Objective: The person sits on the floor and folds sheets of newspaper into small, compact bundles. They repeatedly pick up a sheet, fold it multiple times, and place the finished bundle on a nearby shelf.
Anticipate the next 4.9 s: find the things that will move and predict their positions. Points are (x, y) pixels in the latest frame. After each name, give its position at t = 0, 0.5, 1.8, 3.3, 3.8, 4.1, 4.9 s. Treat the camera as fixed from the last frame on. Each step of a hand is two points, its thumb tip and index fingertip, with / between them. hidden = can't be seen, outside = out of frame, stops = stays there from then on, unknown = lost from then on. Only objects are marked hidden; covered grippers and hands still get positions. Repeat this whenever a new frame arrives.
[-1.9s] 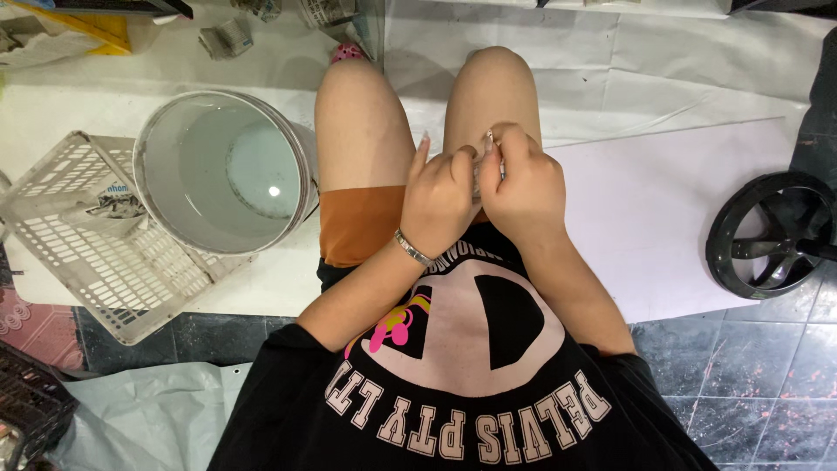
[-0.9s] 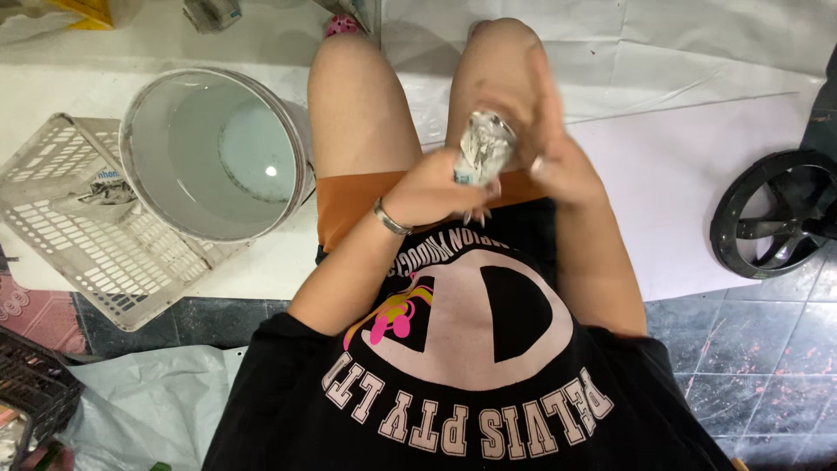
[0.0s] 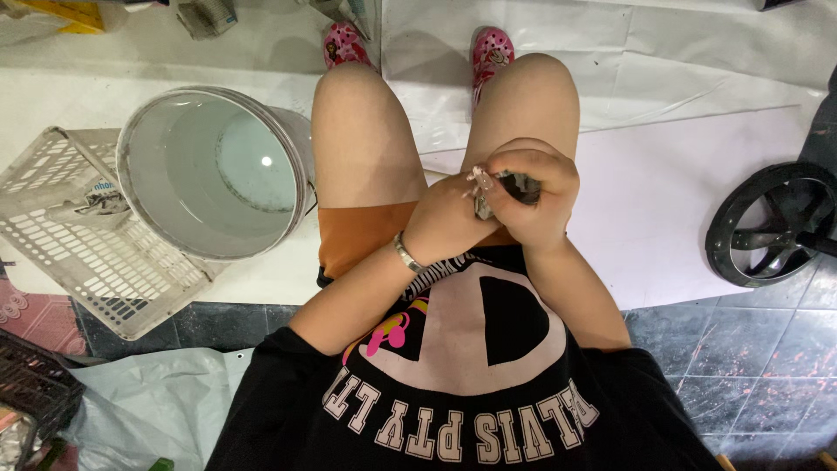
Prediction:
newspaper-wrapped bundle: (501, 192) (475, 164) hidden hidden hidden hidden hidden
newspaper-wrapped bundle: hidden hidden hidden hidden hidden (501, 115) (447, 199)
left hand: (499, 209)/(493, 187) (475, 188)/(468, 176) (389, 97)/(369, 73) (389, 108)/(380, 88) (396, 111)/(385, 89) (439, 179)/(425, 106) (477, 232)/(473, 194)
right hand: (483, 175)/(492, 168) (466, 146)/(475, 136) outside unknown

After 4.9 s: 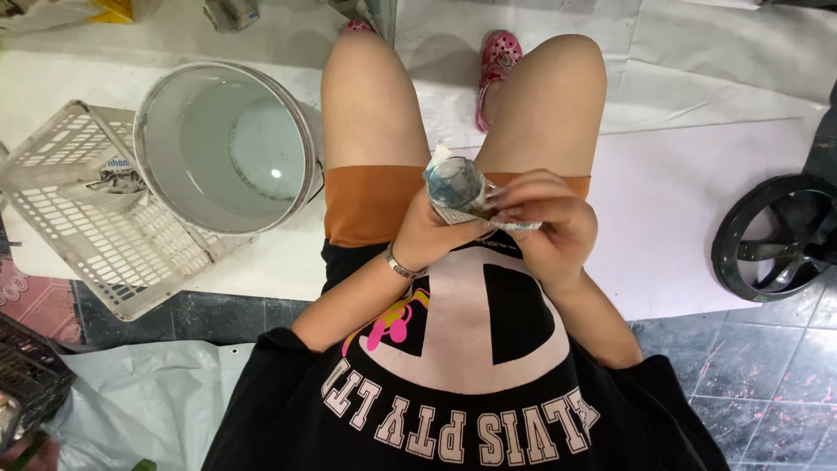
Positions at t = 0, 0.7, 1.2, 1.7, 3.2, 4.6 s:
newspaper-wrapped bundle: (460, 191) (471, 236) (466, 212) (470, 236) (502, 197) (505, 162)
left hand: (488, 227)/(485, 189) (473, 267)/(485, 228) (474, 237)/(489, 196) (461, 245)/(475, 217) (478, 162)/(497, 150) (504, 222)/(518, 201)
right hand: (501, 223)/(521, 215) (512, 247)/(509, 241) (508, 273)/(519, 263) (538, 276)/(552, 264) (515, 205)/(528, 175) (524, 222)/(530, 195)

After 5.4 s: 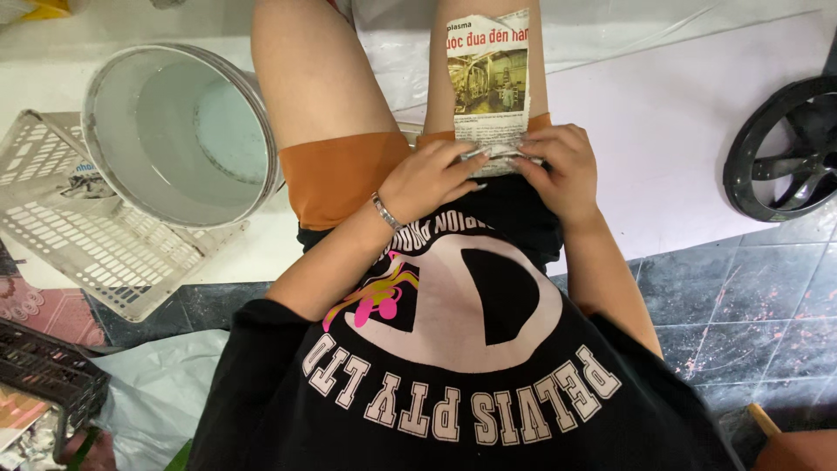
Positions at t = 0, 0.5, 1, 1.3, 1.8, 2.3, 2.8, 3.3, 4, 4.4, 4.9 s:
newspaper-wrapped bundle: (489, 111) (489, 117) (491, 120) (495, 124) (500, 129) (501, 127) (505, 123) (501, 103) (506, 85) (512, 102) (475, 137)
left hand: (473, 189)/(486, 158) (466, 166)/(473, 145) (466, 168)/(467, 135) (474, 166)/(473, 128) (478, 171)/(477, 144) (486, 164)/(478, 116) (482, 155)/(474, 133) (486, 136)/(495, 106) (488, 117)/(499, 85) (494, 129)/(494, 81) (472, 125)/(465, 100)
right hand: (515, 162)/(525, 149) (507, 180)/(521, 143) (513, 159)/(524, 123) (516, 156)/(523, 137) (520, 156)/(525, 136) (518, 147)/(520, 129) (507, 153)/(519, 124) (517, 118)/(515, 88) (507, 99)/(523, 59) (514, 93)/(527, 84) (475, 117)/(496, 125)

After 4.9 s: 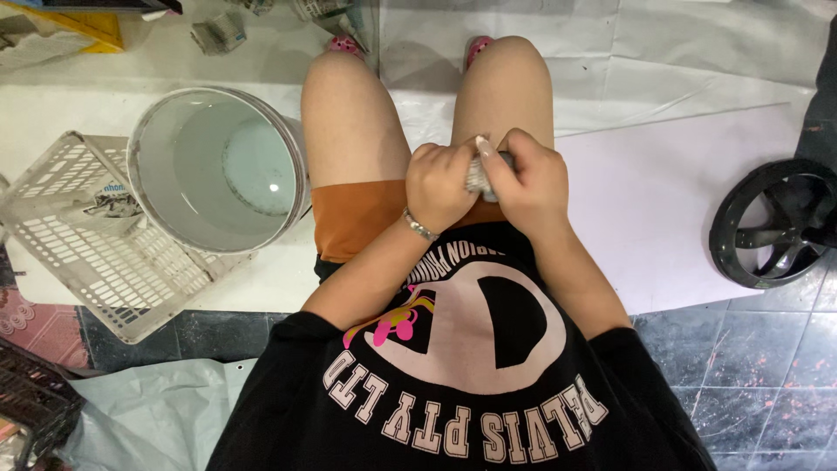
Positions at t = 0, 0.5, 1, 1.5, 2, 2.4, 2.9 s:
newspaper-wrapped bundle: (485, 171) (485, 228) (498, 235) (494, 192) (498, 224) (495, 218) (492, 193)
left hand: (482, 161)/(478, 138) (497, 257)/(505, 219) (497, 273)/(496, 256) (491, 188)/(482, 164) (508, 252)/(513, 219) (506, 231)/(496, 213) (499, 212)/(493, 196)
right hand: (486, 153)/(505, 162) (458, 272)/(450, 199) (472, 244)/(468, 232) (477, 167)/(488, 164) (486, 230)/(471, 206) (466, 208)/(477, 209) (457, 212)/(499, 133)

